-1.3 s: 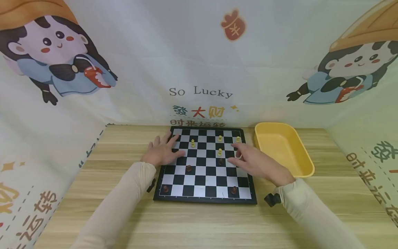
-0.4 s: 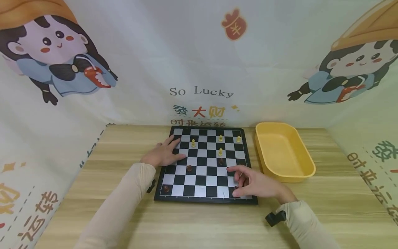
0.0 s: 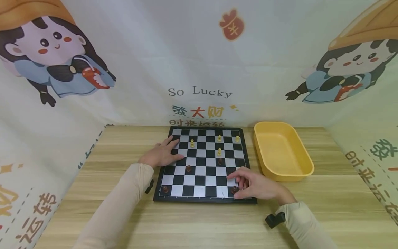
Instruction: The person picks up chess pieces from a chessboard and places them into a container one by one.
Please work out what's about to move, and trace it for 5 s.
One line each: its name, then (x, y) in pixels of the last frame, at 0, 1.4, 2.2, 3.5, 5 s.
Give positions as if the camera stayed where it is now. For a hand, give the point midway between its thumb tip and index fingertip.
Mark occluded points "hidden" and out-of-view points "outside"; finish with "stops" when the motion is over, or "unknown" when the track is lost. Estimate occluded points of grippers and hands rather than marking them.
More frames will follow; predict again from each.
dark brown chess piece: (234, 190) (233, 189) (232, 182) (251, 151) (273, 127)
right hand: (224, 183) (225, 185) (224, 181) (241, 153) (261, 131)

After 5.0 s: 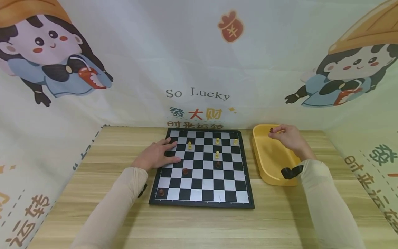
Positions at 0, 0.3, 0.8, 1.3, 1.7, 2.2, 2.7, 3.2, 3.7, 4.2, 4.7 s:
dark brown chess piece: (272, 130) (271, 131) (271, 136) (269, 139) (268, 140) (267, 143) stops
right hand: (260, 134) (261, 134) (259, 138) (258, 141) (257, 142) (259, 142) (258, 134) (250, 129) (239, 131) (227, 138) (218, 146)

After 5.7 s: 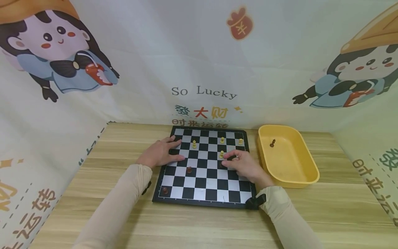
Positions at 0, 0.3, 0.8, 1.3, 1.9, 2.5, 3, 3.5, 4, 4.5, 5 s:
small dark brown chess piece: (222, 164) (222, 164) (222, 163) (222, 163) (222, 163) (223, 162) (230, 156) (239, 148) (250, 143) (261, 138) (270, 133)
right hand: (216, 158) (216, 160) (215, 162) (215, 163) (215, 162) (217, 160) (222, 155) (231, 149) (241, 143) (252, 138) (260, 134)

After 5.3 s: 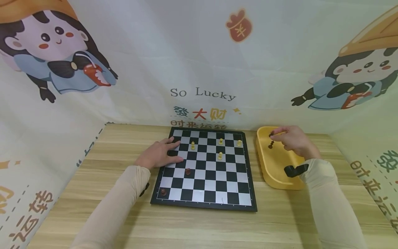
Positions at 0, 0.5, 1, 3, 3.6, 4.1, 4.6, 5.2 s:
small dark brown chess piece: (271, 134) (270, 138) (266, 143) (264, 151) stops
right hand: (261, 135) (261, 139) (257, 143) (255, 149) (258, 144) (252, 139) (239, 140) (223, 144)

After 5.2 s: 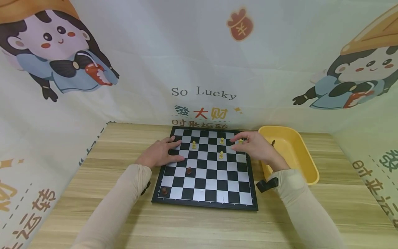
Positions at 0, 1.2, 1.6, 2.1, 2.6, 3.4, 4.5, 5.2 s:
dark brown chess piece: (189, 170) (189, 170) (189, 170) (189, 170) (189, 171) (190, 171) (205, 164) (221, 156)
right hand: (224, 143) (191, 162) (186, 168) (185, 169) (185, 170) (186, 170) (200, 165) (215, 157)

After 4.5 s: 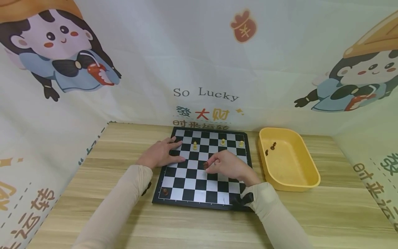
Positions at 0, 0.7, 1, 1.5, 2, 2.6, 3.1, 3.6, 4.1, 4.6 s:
dark brown chess piece: (206, 165) (223, 157) (231, 151) (243, 142) (258, 137) (271, 133) (273, 137) (270, 140) (267, 143) (267, 143)
right hand: (201, 166) (216, 158) (225, 153) (236, 144) (248, 140) (260, 135) (262, 139) (259, 141) (258, 144) (257, 144)

